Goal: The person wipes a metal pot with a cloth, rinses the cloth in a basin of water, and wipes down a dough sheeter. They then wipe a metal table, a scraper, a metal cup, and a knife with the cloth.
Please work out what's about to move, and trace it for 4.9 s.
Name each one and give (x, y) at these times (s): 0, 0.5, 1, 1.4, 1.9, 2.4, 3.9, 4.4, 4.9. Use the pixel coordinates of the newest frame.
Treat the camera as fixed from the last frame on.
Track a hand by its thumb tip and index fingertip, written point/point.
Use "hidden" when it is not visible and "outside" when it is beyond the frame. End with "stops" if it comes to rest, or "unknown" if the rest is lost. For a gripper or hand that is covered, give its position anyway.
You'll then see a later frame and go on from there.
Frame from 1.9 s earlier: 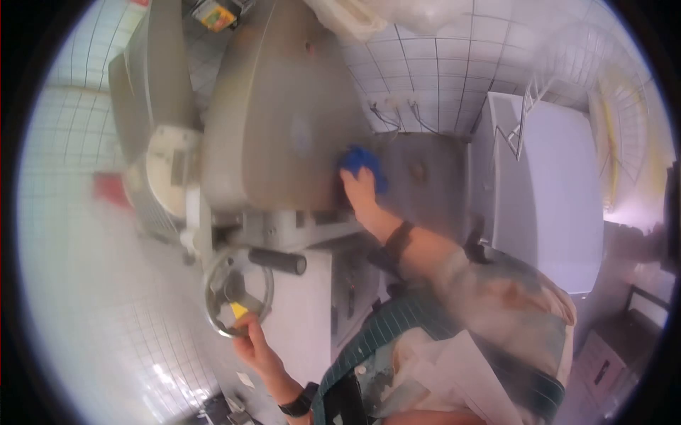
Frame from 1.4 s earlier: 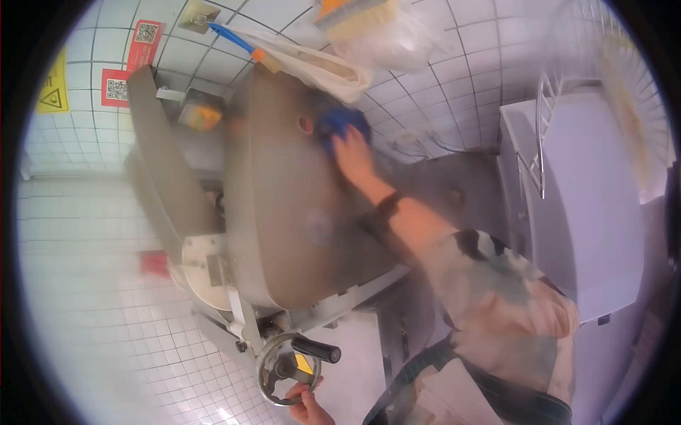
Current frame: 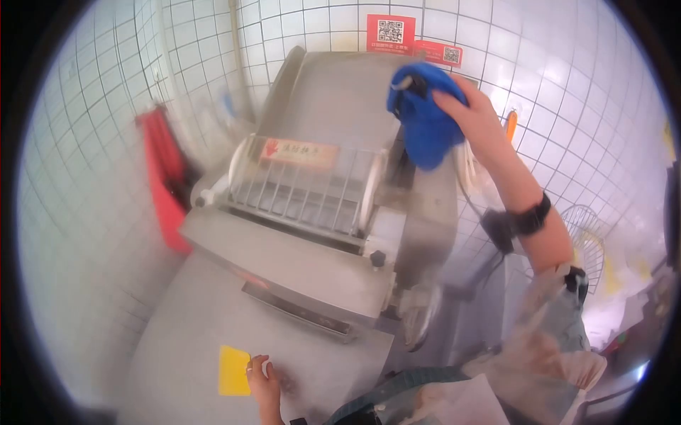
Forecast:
blue cloth: (426, 112) (340, 101) (406, 63) (375, 74) (333, 170) (321, 70) (350, 165) (362, 140) (372, 120)
left hand: (270, 367)/(266, 360) (293, 356)/(289, 349) (302, 336)/(276, 333) (344, 313)/(311, 316) (350, 319)/(319, 329) (351, 326)/(322, 337) (352, 310)/(324, 321) unknown
right hand: (436, 96)/(432, 81) (344, 71)/(327, 66) (402, 29)/(392, 20) (385, 81)/(362, 74) (344, 151)/(333, 167) (327, 74)/(324, 74) (348, 154)/(332, 170) unknown

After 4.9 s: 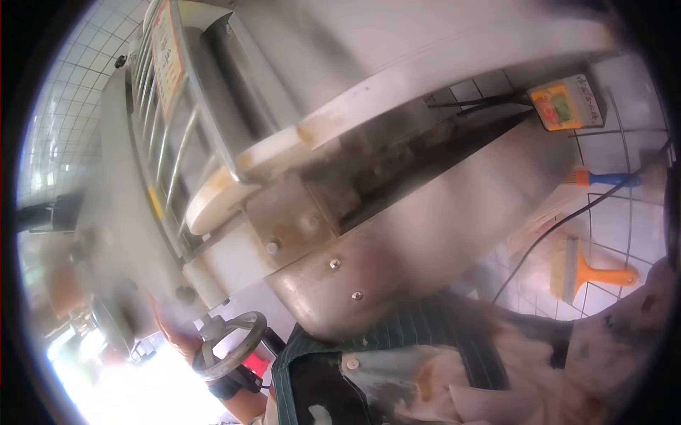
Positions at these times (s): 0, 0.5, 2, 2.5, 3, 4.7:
left hand: (162, 312)/(151, 294) (161, 320)/(160, 304) (176, 313)/(164, 301) (173, 314)/(159, 302) (173, 312)/(157, 300) unknown

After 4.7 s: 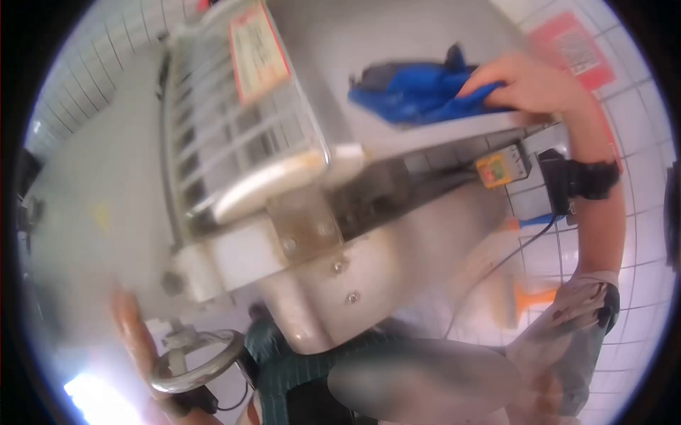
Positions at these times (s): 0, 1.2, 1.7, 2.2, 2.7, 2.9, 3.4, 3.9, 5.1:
blue cloth: (426, 91) outside outside (382, 1) (284, 4) outside (272, 16) (142, 65) (106, 303)

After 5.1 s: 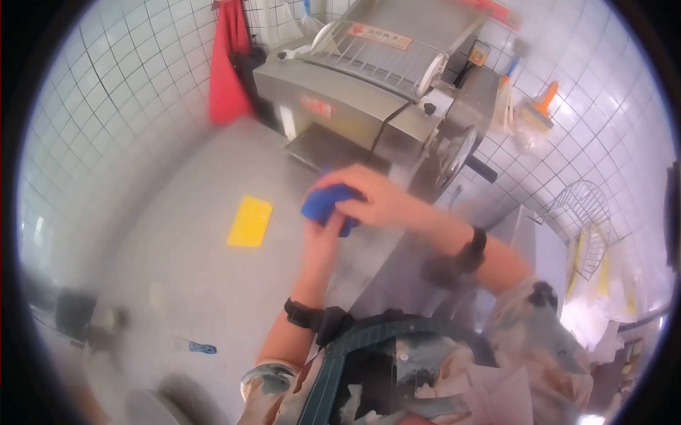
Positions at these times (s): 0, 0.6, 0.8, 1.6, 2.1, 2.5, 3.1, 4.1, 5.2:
blue cloth: (330, 205) (298, 79) (342, 111) (236, 180) (353, 202) (331, 164) (358, 181) (325, 130) (349, 114)
rectangular metal tray: (335, 152) (335, 152) (335, 152) (335, 152) (335, 152) (335, 152) (331, 156) (312, 175) (301, 172)
left hand: (340, 207)/(327, 183) (309, 82)/(283, 80) (354, 126)/(332, 112) (237, 185)/(232, 173) (334, 226)/(333, 204) (315, 208)/(316, 196) (332, 189)/(336, 171) (299, 213)/(307, 204) (301, 218)/(303, 210)
right hand: (348, 202)/(328, 184) (468, 271)/(462, 264) (463, 261)/(457, 256) (406, 268)/(402, 248) (356, 215)/(370, 187) (325, 168)/(329, 154) (359, 184)/(355, 175) (325, 117)/(327, 108) (347, 110)/(354, 102)

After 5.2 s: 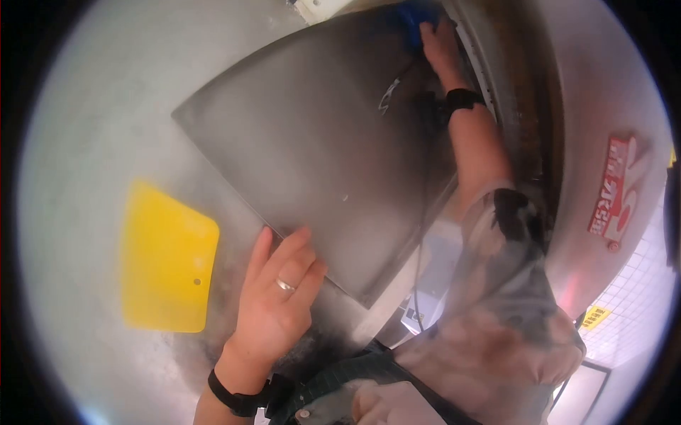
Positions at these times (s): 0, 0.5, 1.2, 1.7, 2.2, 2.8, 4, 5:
blue cloth: (413, 25) (463, 101) (348, 241) (437, 145) (339, 289) (307, 279) (439, 27) (424, 116)
rectangular metal tray: (325, 149) (324, 164) (316, 174) (324, 182) (339, 156) (339, 169) (331, 173) (331, 173)
left hand: (303, 280)/(315, 268) (296, 291)/(307, 283) (260, 314)/(278, 315) (254, 315)/(277, 314) (258, 308)/(281, 307) (246, 322)/(253, 312) (242, 366)/(242, 354) (247, 367)/(246, 354)
right hand: (423, 22)/(433, 16) (464, 112)/(469, 117) (371, 255)/(378, 222) (429, 168)/(446, 163) (378, 303)/(381, 275) (295, 313)/(292, 280) (479, 69)/(463, 41) (428, 133)/(433, 107)

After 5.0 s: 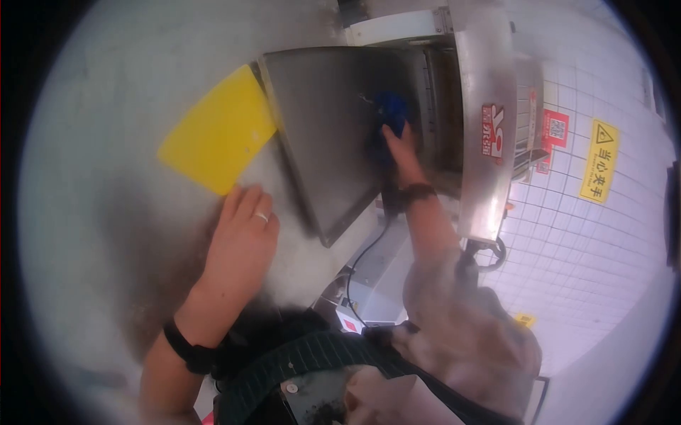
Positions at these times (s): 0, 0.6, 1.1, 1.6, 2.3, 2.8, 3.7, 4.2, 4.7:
blue cloth: (388, 119) (321, 165) (399, 72) (409, 136) (305, 268) (309, 240) (364, 217) (356, 160) (338, 92)
rectangular metal tray: (335, 127) (335, 127) (335, 127) (335, 127) (335, 127) (349, 129) (386, 118) stops
yellow plastic scraper: (219, 131) (219, 131) (219, 131) (219, 131) (219, 131) (219, 131) (223, 125) (99, 223) (104, 224)
left hand: (264, 233)/(268, 219) (290, 219)/(306, 200) (290, 218)/(306, 201) (283, 222)/(304, 205) (234, 227)/(231, 202) (310, 171)/(299, 166) (294, 164)/(311, 136) (161, 236)/(154, 199) (159, 246)/(147, 205)
right hand: (389, 130)/(395, 115) (337, 189)/(333, 168) (408, 74)/(417, 67) (398, 143)/(404, 140) (313, 289)/(312, 277) (311, 268)/(314, 255) (367, 231)/(376, 215) (340, 150)/(358, 142) (323, 60)/(341, 65)

